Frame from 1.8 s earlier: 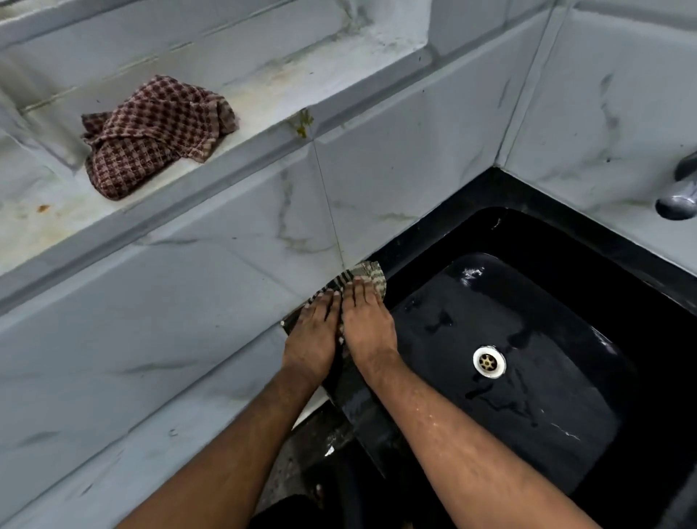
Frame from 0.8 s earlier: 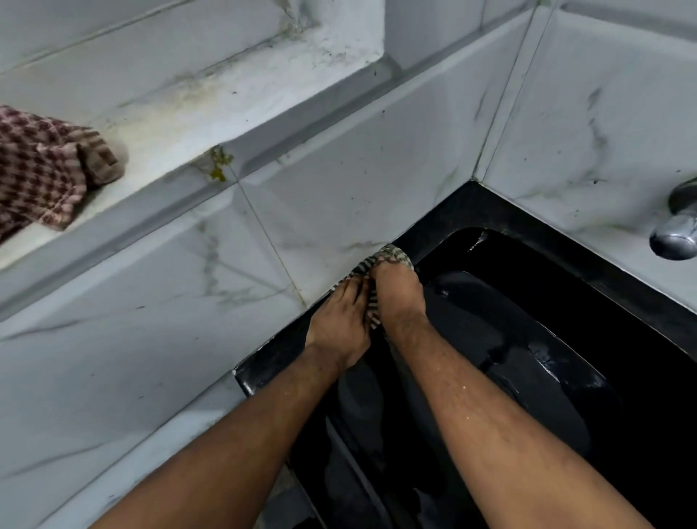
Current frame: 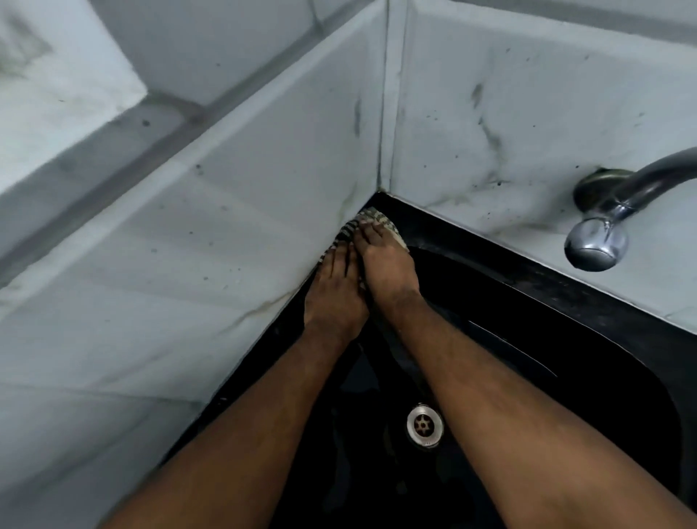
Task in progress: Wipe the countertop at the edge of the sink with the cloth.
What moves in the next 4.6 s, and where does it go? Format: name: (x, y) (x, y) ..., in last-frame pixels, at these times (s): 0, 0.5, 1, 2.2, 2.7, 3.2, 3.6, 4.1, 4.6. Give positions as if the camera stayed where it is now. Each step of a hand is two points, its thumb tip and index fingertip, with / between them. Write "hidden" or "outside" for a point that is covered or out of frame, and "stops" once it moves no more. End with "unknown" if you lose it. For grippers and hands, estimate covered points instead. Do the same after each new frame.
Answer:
cream and black checked cloth: (362, 230) (425, 233) (572, 310) outside outside outside outside outside outside
left hand: (360, 281)/(350, 245) (412, 270)/(417, 227) (533, 328)/(574, 297) outside outside outside outside outside outside
right hand: (364, 256)/(359, 232) (442, 264)/(435, 231) (598, 337)/(585, 307) outside outside outside outside outside outside

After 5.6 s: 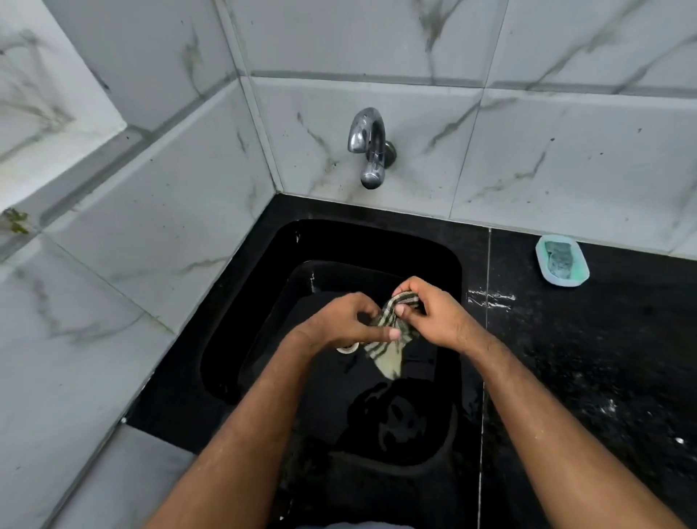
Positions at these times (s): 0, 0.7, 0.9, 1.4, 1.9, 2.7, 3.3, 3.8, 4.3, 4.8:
cream and black checked cloth: (391, 333) (403, 310) (385, 292) (388, 300) (395, 299) (402, 309) (374, 298) (387, 306) (416, 308) (468, 314)
left hand: (401, 334)/(366, 333) (422, 329)/(423, 320) (401, 313)/(405, 310) (413, 319)/(403, 312) (391, 308)/(381, 300) (382, 307)/(385, 300) (372, 300)/(351, 284) (384, 293)/(388, 299) (416, 304)/(399, 299) (444, 298)/(429, 297)
right hand: (396, 306)/(394, 298) (409, 277)/(395, 275) (431, 310)/(389, 272) (401, 285)/(385, 269) (410, 298)/(405, 295) (395, 334)/(403, 329) (382, 281)/(377, 304) (400, 288)/(400, 278) (447, 292)/(447, 291) (512, 311)/(510, 307)

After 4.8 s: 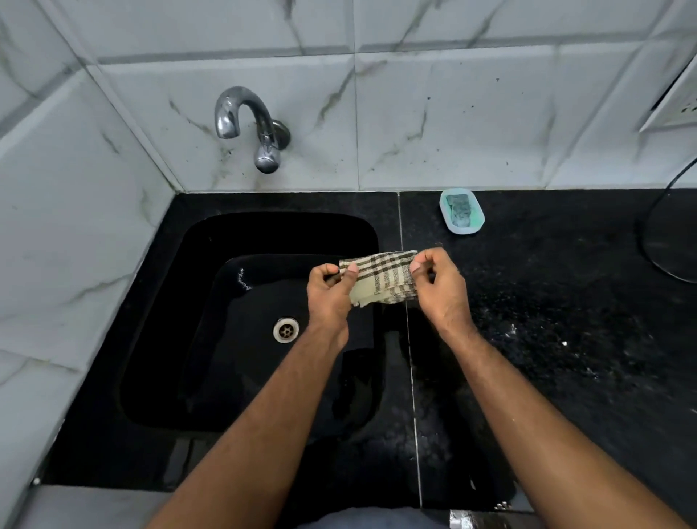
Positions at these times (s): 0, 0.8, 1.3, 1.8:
cream and black checked cloth: (380, 278) (393, 210) (399, 206) (402, 201)
left hand: (356, 268)/(342, 271) (379, 216)/(379, 196) (404, 224)/(398, 208) (426, 221)/(418, 201)
right hand: (418, 267)/(416, 264) (423, 218)/(418, 206) (443, 226)/(439, 212) (440, 215)/(442, 212)

